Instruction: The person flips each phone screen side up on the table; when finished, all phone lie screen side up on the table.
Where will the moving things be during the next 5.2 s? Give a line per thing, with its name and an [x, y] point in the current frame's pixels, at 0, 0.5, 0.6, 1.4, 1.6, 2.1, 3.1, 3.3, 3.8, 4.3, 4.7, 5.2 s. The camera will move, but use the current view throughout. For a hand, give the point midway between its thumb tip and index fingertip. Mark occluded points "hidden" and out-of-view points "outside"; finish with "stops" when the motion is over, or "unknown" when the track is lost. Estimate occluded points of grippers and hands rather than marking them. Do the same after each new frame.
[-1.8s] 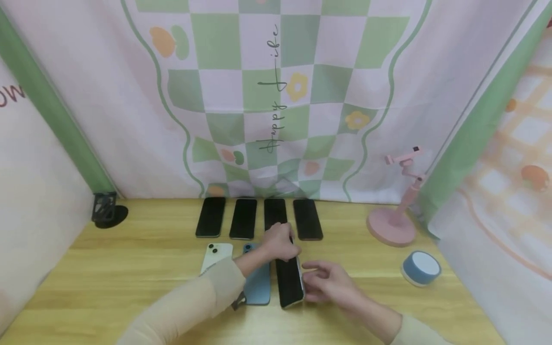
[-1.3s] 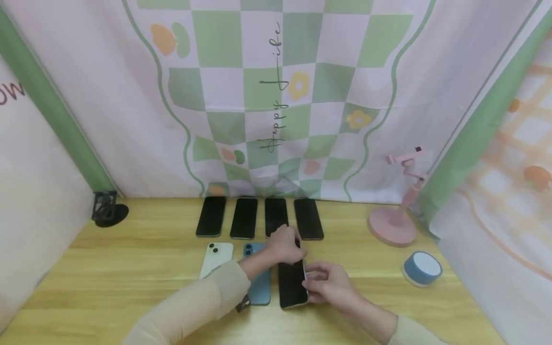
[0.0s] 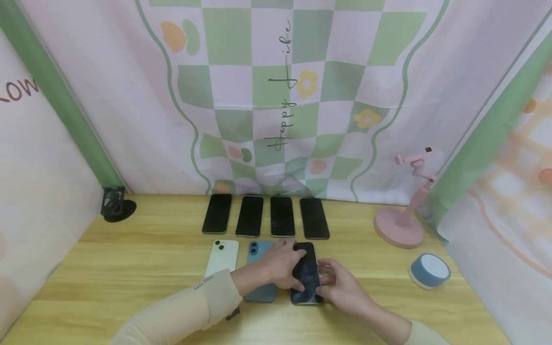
left hand: [316, 270] [316, 268] [315, 264] [275, 253] [272, 253] [270, 256] [267, 244] [266, 245] [268, 246] [262, 242] [262, 240] [279, 243]
right hand: [328, 276] [326, 270] [323, 268] [276, 287] [271, 290] [271, 291] [270, 289] [270, 288] [270, 288] [270, 274] [277, 265] [281, 264]

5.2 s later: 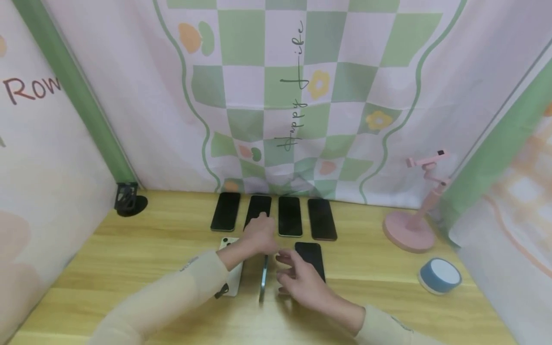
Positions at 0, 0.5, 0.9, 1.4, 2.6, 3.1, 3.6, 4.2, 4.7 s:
left hand: [286, 243] [294, 242] [302, 239] [288, 255] [284, 267] [281, 262] [244, 247] [236, 248] [238, 249]
right hand: [288, 263] [292, 270] [297, 273] [297, 270] [285, 272] [286, 268] [255, 274] [237, 286] [237, 284]

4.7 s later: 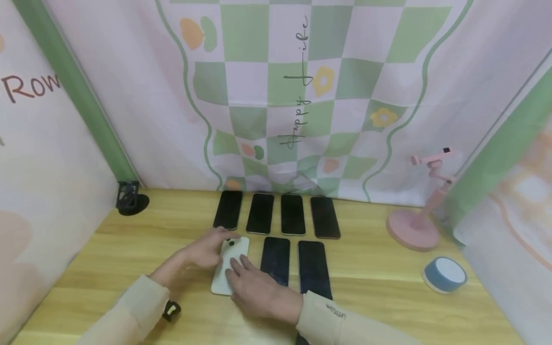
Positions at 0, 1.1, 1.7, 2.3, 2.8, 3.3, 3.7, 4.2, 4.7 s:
left hand: [241, 247] [238, 242] [236, 241] [233, 231] [249, 234] [264, 235] [265, 236] [252, 258] [251, 260]
right hand: [240, 283] [241, 283] [246, 274] [252, 277] [253, 270] [258, 265] [259, 271] [261, 265] [253, 263]

